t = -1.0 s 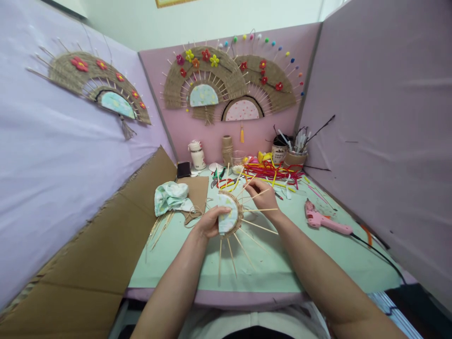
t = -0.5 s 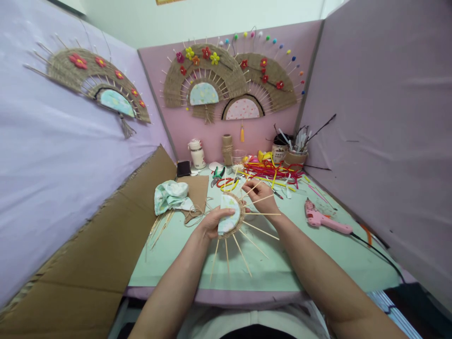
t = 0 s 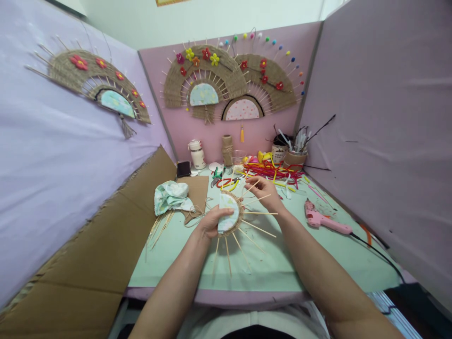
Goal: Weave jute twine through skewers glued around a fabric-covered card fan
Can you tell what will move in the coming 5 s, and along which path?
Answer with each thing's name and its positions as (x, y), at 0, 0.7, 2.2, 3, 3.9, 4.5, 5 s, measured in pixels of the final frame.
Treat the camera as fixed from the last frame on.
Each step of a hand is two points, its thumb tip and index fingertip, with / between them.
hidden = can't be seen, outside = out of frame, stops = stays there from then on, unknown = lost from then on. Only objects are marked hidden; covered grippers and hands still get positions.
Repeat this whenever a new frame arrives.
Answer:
fabric-covered card fan with bare skewers: (230, 214) (228, 213) (237, 224) (239, 232) (241, 235) (244, 242) (238, 227)
length of jute twine: (244, 190) (252, 194) (248, 195) (240, 203) (217, 216) (230, 215) (241, 199)
left hand: (235, 211)/(241, 201) (233, 211)/(239, 204) (240, 216)/(247, 208) (244, 224)/(253, 224) (248, 229)/(252, 210) (256, 236)/(258, 223) (248, 219)/(247, 206)
right hand: (246, 185)/(247, 184) (270, 173)/(269, 169) (259, 177)/(256, 177) (278, 168)/(272, 168) (239, 190)/(239, 189) (264, 174)/(263, 174) (260, 176)/(260, 179)

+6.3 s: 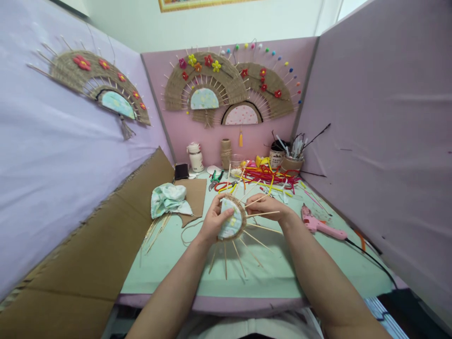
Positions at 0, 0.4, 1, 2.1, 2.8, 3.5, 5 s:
fabric-covered card fan with bare skewers: (232, 218) (230, 219) (229, 221) (218, 214) (219, 213) (222, 218) (210, 208)
length of jute twine: (189, 229) (189, 229) (255, 208) (241, 222) (245, 223) (247, 223) (250, 223)
left hand: (234, 209)/(229, 195) (233, 208)/(229, 195) (235, 213)/(232, 197) (220, 203)/(214, 188) (221, 202)/(214, 190) (226, 204)/(226, 200) (210, 196)/(206, 186)
right hand: (245, 208)/(249, 214) (245, 208)/(250, 215) (265, 179)/(266, 186) (242, 223)/(243, 227) (235, 206)/(231, 201) (232, 205)/(228, 203) (235, 208)/(230, 207)

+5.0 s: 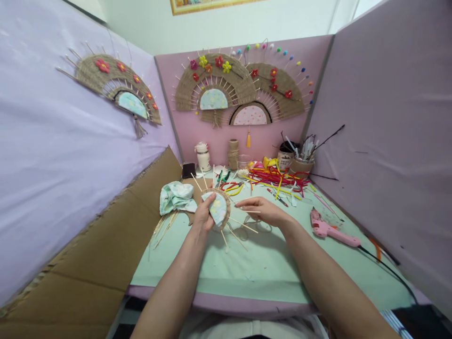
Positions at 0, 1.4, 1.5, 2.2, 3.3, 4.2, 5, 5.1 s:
fabric-covered card fan with bare skewers: (218, 207) (218, 208) (218, 208) (212, 206) (218, 201) (204, 196) stops
length of jute twine: (257, 223) (259, 219) (258, 219) (248, 241) (254, 241) (247, 226) (264, 225) (265, 225)
left hand: (217, 194)/(214, 185) (219, 193)/(220, 193) (218, 193)/(219, 192) (207, 191)/(214, 189) (221, 195)/(228, 193) (206, 189)/(209, 188) (203, 190)/(212, 192) (202, 190)/(213, 192)
right hand: (242, 208)/(238, 207) (260, 189)/(261, 200) (261, 191)/(261, 200) (231, 227)/(235, 232) (236, 207)/(227, 201) (246, 196)/(249, 202) (223, 228)/(223, 233) (223, 228)/(222, 232)

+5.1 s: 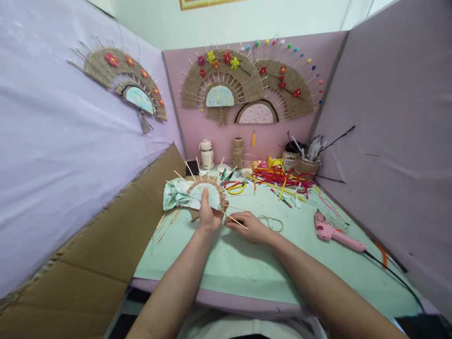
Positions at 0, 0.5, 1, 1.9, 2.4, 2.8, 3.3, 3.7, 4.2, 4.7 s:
fabric-covered card fan with bare skewers: (208, 195) (203, 193) (194, 191) (209, 196) (219, 195) (212, 192) (213, 193) (228, 201) (226, 201) (219, 197)
length of jute twine: (268, 224) (269, 224) (245, 227) (248, 231) (250, 225) (249, 220) (253, 217) (251, 222) (252, 220) (254, 216)
left hand: (206, 187)/(217, 189) (201, 186)/(210, 188) (194, 185)/(199, 185) (210, 187)/(217, 190) (222, 190)/(230, 192) (217, 189)/(222, 190) (218, 189)/(223, 190) (234, 200)/(239, 200) (231, 199)/(240, 199) (225, 194)/(231, 195)
right hand: (226, 225)/(225, 230) (228, 223)/(226, 224) (237, 207)/(237, 209) (235, 209)/(232, 213) (247, 194)/(246, 198) (246, 198)/(247, 202) (251, 193)/(252, 195) (246, 195)/(245, 197) (248, 194)/(248, 196) (253, 191)/(253, 189)

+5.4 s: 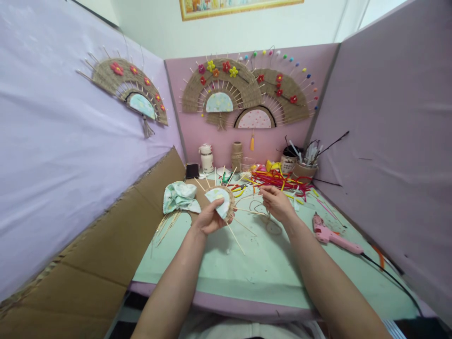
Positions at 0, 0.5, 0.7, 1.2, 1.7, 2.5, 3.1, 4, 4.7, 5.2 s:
fabric-covered card fan with bare skewers: (220, 202) (237, 217) (233, 212) (228, 208) (222, 206) (236, 218) (235, 220) (228, 215) (242, 230) (243, 233)
length of jute twine: (263, 215) (261, 210) (262, 211) (261, 208) (265, 208) (257, 207) (256, 206) (270, 212) (248, 203) (249, 202)
left hand: (225, 200)/(232, 202) (241, 216)/(251, 218) (239, 213)/(248, 210) (233, 208)/(239, 203) (227, 204)/(234, 202) (241, 222)/(245, 213) (240, 210)/(245, 210) (233, 207)/(241, 204) (249, 226)/(253, 223) (248, 226)/(252, 223)
right hand: (260, 190)/(260, 190) (254, 192)/(254, 195) (258, 190)/(258, 194) (258, 189)/(259, 194) (263, 187)/(263, 189) (253, 192)/(253, 195) (252, 194)/(251, 197) (270, 185)/(267, 187) (247, 198)/(246, 201) (249, 196)/(248, 199)

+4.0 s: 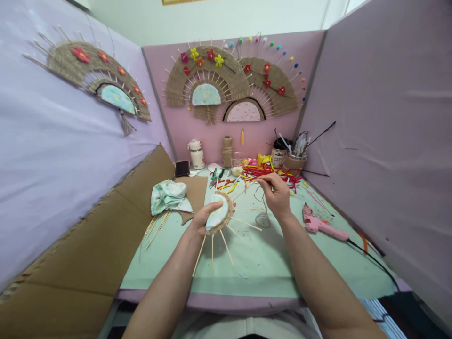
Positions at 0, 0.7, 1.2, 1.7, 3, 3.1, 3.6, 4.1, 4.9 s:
fabric-covered card fan with bare skewers: (219, 213) (233, 228) (234, 230) (232, 228) (240, 245) (239, 244) (241, 244) (238, 235) (227, 214)
length of jute twine: (261, 207) (238, 199) (239, 198) (241, 197) (233, 210) (235, 208) (246, 208) (255, 199) (261, 219)
left hand: (224, 204)/(232, 200) (239, 223)/(244, 219) (239, 223)/(243, 219) (237, 221)/(241, 208) (247, 236)/(255, 224) (246, 228)/(256, 220) (250, 227)/(257, 219) (246, 220)/(249, 212) (227, 199)/(219, 189)
right hand: (260, 180)/(257, 181) (237, 194)/(237, 197) (240, 192)/(239, 195) (240, 192)/(241, 195) (228, 205)/(228, 203) (230, 201)/(231, 199) (243, 190)/(244, 188) (264, 180)/(263, 177) (244, 196)/(243, 199)

